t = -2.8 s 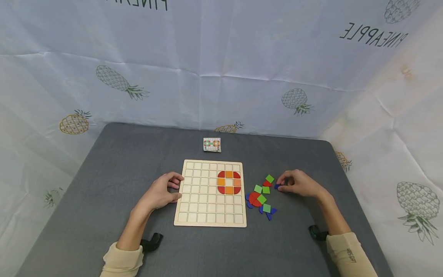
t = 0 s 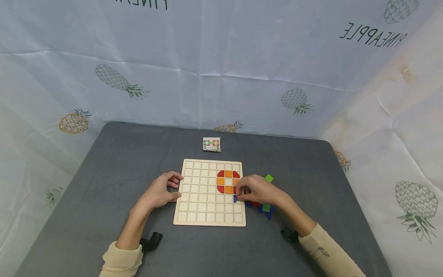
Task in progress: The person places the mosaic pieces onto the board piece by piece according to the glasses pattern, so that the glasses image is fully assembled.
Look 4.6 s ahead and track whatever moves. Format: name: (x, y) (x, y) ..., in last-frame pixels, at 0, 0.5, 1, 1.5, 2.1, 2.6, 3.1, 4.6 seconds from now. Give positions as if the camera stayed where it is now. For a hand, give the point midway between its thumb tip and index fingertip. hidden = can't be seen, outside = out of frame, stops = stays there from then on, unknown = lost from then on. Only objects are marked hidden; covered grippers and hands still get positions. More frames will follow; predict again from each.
blue semicircle tile: (249, 205) (249, 205) (249, 204) (249, 204) (243, 203) (239, 205) (236, 207) (235, 209)
right hand: (237, 201) (248, 208) (251, 209) (250, 208) (244, 207) (240, 207) (237, 207) (261, 214)

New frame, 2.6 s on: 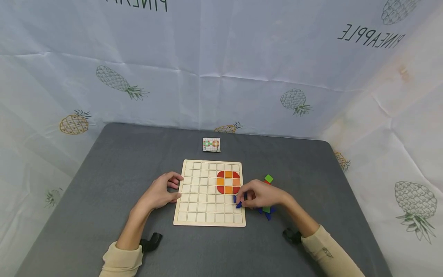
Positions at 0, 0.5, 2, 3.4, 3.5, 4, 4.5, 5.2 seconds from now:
blue semicircle tile: (260, 210) (260, 210) (261, 210) (235, 207) (233, 207) (229, 215) stops
right hand: (240, 207) (237, 207) (261, 214) (235, 210) (233, 210) (227, 217) (227, 222) (235, 213)

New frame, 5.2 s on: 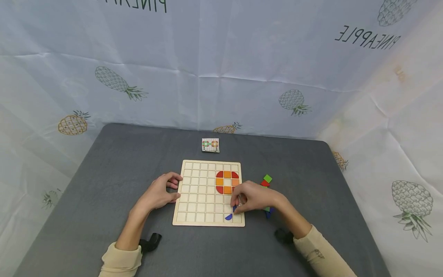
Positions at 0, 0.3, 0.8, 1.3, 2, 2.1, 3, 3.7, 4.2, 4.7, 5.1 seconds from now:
light green square tile: (256, 187) (256, 187) (256, 187) (256, 185) (256, 183) (256, 184) (244, 178) (214, 180) stops
right hand: (234, 213) (247, 196) (256, 190) (256, 188) (256, 187) (256, 187) (244, 181) (212, 182) (210, 184) (232, 178) (258, 177)

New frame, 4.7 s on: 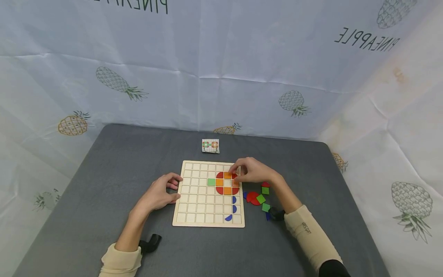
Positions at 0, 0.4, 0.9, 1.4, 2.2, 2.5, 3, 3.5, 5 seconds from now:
green square tile: (268, 179) (268, 179) (268, 179) (267, 175) (246, 173) (225, 177) (204, 180) stops
right hand: (232, 179) (258, 178) (268, 181) (268, 177) (245, 176) (224, 180) (202, 184) (202, 185) (264, 185)

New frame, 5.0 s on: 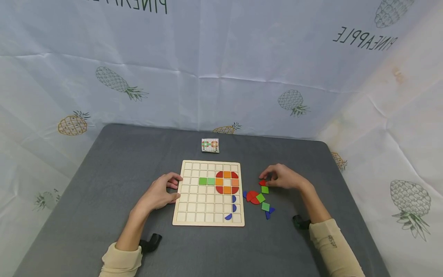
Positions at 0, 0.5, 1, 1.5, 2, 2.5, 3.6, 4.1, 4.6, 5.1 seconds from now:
red quarter-circle tile: (263, 182) (262, 176) (261, 174) (260, 171) (246, 167) (215, 169) (203, 174) stops
right hand: (264, 184) (263, 178) (261, 177) (259, 175) (245, 170) (212, 172) (217, 171) (254, 186) (265, 193) (265, 192)

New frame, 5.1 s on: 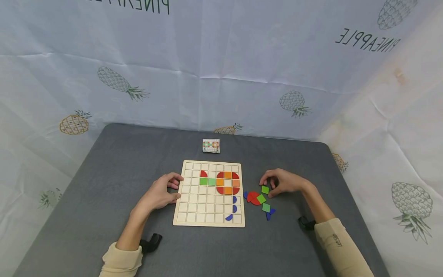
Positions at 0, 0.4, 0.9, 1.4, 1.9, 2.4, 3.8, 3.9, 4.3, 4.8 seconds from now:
green square tile: (265, 190) (265, 190) (261, 185) (229, 172) (203, 172) (196, 173) stops
right hand: (265, 193) (266, 193) (261, 188) (228, 176) (200, 175) (194, 176) (253, 197) (253, 197) (253, 196) (254, 191)

